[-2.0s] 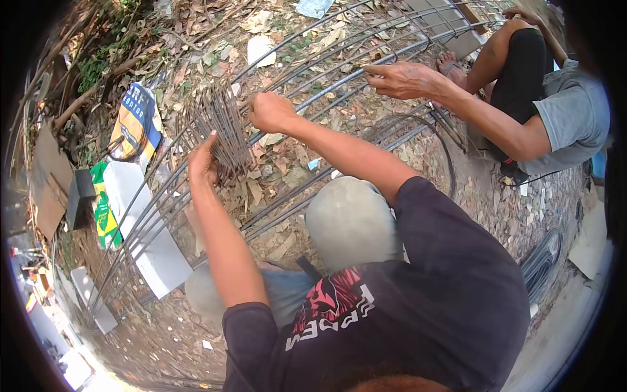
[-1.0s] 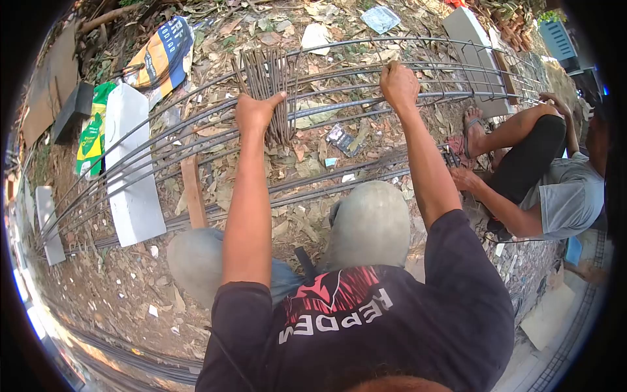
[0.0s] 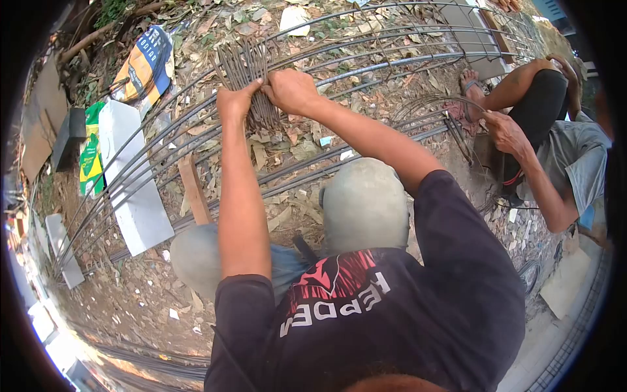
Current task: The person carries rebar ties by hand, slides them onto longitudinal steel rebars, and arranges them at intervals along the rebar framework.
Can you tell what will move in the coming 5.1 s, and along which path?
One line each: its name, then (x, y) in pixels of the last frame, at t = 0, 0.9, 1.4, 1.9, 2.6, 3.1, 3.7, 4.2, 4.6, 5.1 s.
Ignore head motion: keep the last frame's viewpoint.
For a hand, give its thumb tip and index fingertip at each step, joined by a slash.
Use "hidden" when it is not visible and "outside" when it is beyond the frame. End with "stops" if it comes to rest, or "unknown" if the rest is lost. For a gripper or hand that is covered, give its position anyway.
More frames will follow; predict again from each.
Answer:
bundle of rectangular steel rebar ties: (247, 80) (222, 88) (224, 89) (224, 88) (191, 115) stops
rectangular steel rebar tie: (268, 83) (243, 87) (289, 72) (309, 71) (328, 67) (315, 62) stops
rectangular steel rebar tie: hidden hidden hidden hidden hidden (205, 117) (212, 116) (263, 86) (281, 80) (261, 84)
left hand: (259, 81)/(243, 88) (233, 94)/(218, 99) (234, 94)/(215, 97) (234, 94)/(212, 97) (198, 111)/(183, 121) (199, 113)/(191, 111) (201, 112)/(190, 118) (202, 115)/(179, 125) (202, 114)/(180, 123) (201, 111)/(190, 121)
right hand: (264, 88)/(279, 89) (235, 96)/(242, 100) (301, 71)/(302, 72) (318, 69)/(320, 69) (325, 58)/(329, 56) (204, 117)/(216, 109) (208, 117)/(211, 118) (253, 78)/(257, 82) (276, 75)/(280, 77) (256, 81)/(266, 79)

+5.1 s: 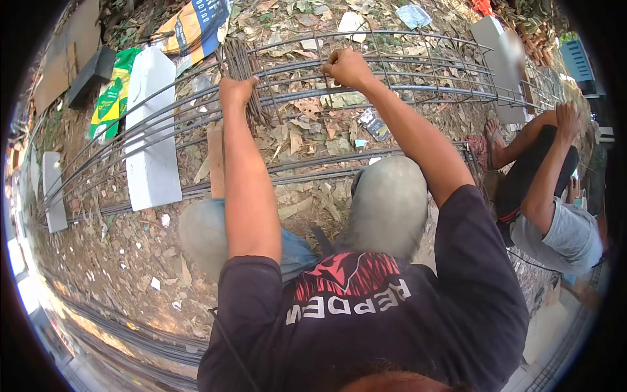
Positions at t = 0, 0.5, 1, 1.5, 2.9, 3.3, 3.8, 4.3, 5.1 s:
bundle of rectangular steel rebar ties: (243, 80) (243, 84) (243, 84) (243, 84) (243, 84) (247, 85) (204, 98) (174, 111) (175, 117)
rectangular steel rebar tie: hidden hidden hidden hidden hidden hidden (212, 98) (217, 88) (264, 90)
left hand: (256, 79)/(239, 87) (192, 110)/(183, 104) (191, 130)/(186, 117) (191, 144)/(186, 135) (202, 41)/(191, 52) (236, 87)/(223, 95) (181, 97)/(185, 102) (162, 119)/(162, 122) (164, 135)/(162, 141)
right hand: (322, 68)/(330, 69) (293, 45)/(292, 41) (285, 48)/(286, 46) (286, 46)/(285, 43) (284, 41)/(281, 35) (258, 82)/(268, 82) (212, 92)/(213, 99) (218, 87)/(226, 89) (265, 75)/(272, 66)

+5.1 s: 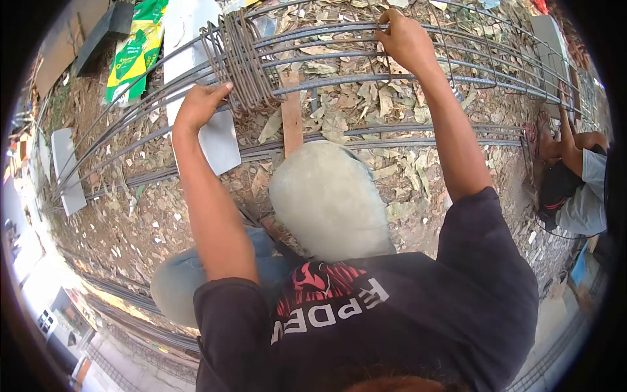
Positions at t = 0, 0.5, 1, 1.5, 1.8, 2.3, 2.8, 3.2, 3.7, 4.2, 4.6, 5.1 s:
rectangular steel rebar tie: (385, 47) (372, 49) hidden hidden hidden hidden hidden hidden hidden hidden hidden hidden
rectangular steel rebar tie: hidden (254, 65) (336, 58) (322, 57) (316, 56) hidden hidden hidden hidden hidden hidden hidden
rectangular steel rebar tie: hidden hidden hidden hidden hidden (246, 77) (269, 70) (260, 76) hidden hidden hidden hidden
rectangular steel rebar tie: hidden hidden hidden hidden hidden hidden hidden hidden (237, 79) (251, 76) (276, 72) (269, 65)
left hand: (233, 86)/(222, 94) (244, 78)/(237, 88) (241, 82)/(246, 79) (235, 87)/(242, 84) (242, 81)/(241, 87) (236, 75)/(238, 80) (240, 76)/(240, 76) (240, 78)/(239, 79) (238, 77)/(239, 78) (239, 75)/(238, 79) (238, 72)/(237, 76) (240, 76)/(240, 79)
right hand: (386, 29)/(392, 22) (247, 67)/(261, 66) (325, 55)/(337, 57) (312, 49)/(325, 53) (308, 54)/(314, 58) (238, 84)/(251, 82) (265, 75)/(276, 73) (255, 81)/(264, 81) (243, 87)/(246, 76) (248, 81)/(261, 78) (264, 72)/(278, 67) (258, 49)/(275, 45)

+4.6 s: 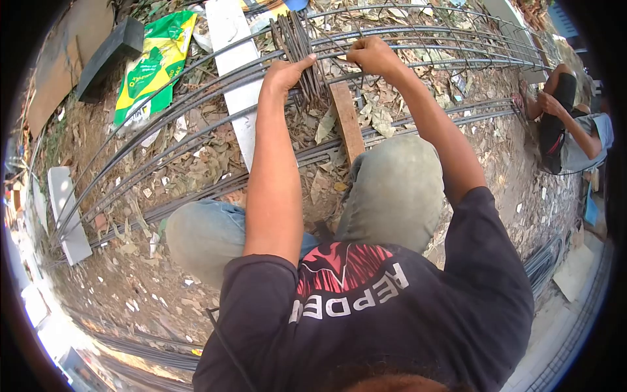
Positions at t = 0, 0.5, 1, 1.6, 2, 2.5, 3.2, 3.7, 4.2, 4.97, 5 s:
bundle of rectangular steel rebar ties: (299, 59) (301, 61) (298, 57) (298, 53) (298, 52) (299, 57) (297, 58) (288, 57) (285, 51) stops
rectangular steel rebar tie: (353, 59) (352, 50) (351, 53) (358, 50) (362, 47) (348, 55) (363, 53) (352, 57) (354, 54) stops
left hand: (314, 59)/(302, 69) (317, 63)/(309, 70) (320, 65)/(308, 67) (319, 65)/(302, 76) (320, 63)/(304, 74) (317, 62)/(290, 77) (318, 66)/(298, 73) (295, 59)/(273, 66) (342, 62)/(328, 67) (343, 55)/(341, 61) (342, 55)/(341, 60)
right hand: (346, 57)/(350, 57) (347, 34)/(354, 35) (346, 53)/(352, 55) (355, 56)/(361, 60) (361, 48)/(367, 51) (335, 49)/(344, 56) (355, 52)/(365, 57) (347, 53)/(354, 58) (348, 56)/(355, 63) (351, 44)/(354, 54) (351, 43)/(353, 55)

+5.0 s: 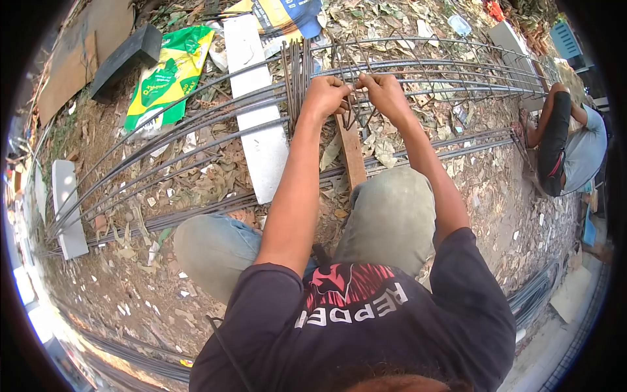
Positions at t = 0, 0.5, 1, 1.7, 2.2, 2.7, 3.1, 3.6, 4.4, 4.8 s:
left hand: (351, 88)/(349, 93) (360, 78)/(354, 86) (358, 81)/(355, 87) (353, 85)/(348, 90) (352, 84)/(348, 89) (351, 90)/(346, 93) (349, 92)/(344, 96) (351, 94)/(346, 97) (331, 94)/(327, 101) (341, 91)/(335, 98)
right hand: (360, 77)/(361, 88) (363, 78)/(361, 86) (356, 81)/(358, 85) (355, 84)/(356, 90) (363, 85)/(370, 78) (357, 106)/(356, 111) (358, 115)/(356, 118) (361, 109)/(368, 111) (350, 78)/(357, 79) (356, 70)/(364, 73)

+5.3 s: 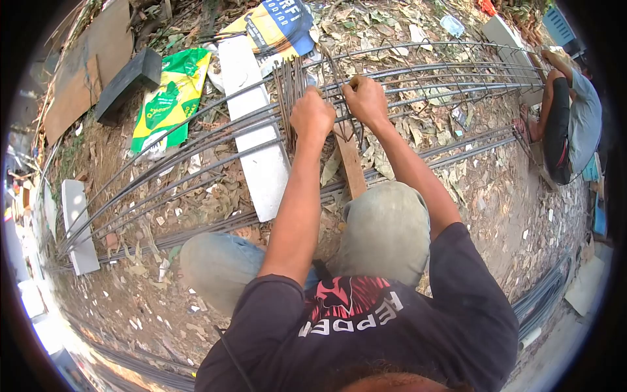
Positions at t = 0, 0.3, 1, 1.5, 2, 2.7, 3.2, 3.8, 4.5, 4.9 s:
rectangular steel rebar tie: (348, 100) (349, 100) (351, 95) (349, 97) (356, 96) (363, 92) (362, 95) (355, 97) stops
rectangular steel rebar tie: (326, 102) (333, 103) (333, 96) (329, 98) (318, 97) (335, 94) (318, 99) (342, 97) (332, 97) (330, 98)
left hand: (324, 103)/(318, 98) (339, 100)/(334, 101) (336, 90)/(330, 86) (331, 91)/(330, 86) (318, 94)/(322, 88) (333, 86)/(337, 85) (317, 91)/(321, 94) (347, 93)/(346, 95) (333, 91)/(336, 95) (321, 80)/(323, 81)
right hand: (344, 86)/(351, 90) (345, 84)/(350, 86) (342, 80)/(349, 84) (344, 83)/(349, 87) (349, 74)/(354, 81) (355, 68)/(356, 79) (357, 70)/(361, 74) (350, 81)/(354, 82) (349, 88)/(354, 90) (350, 88)/(355, 90)

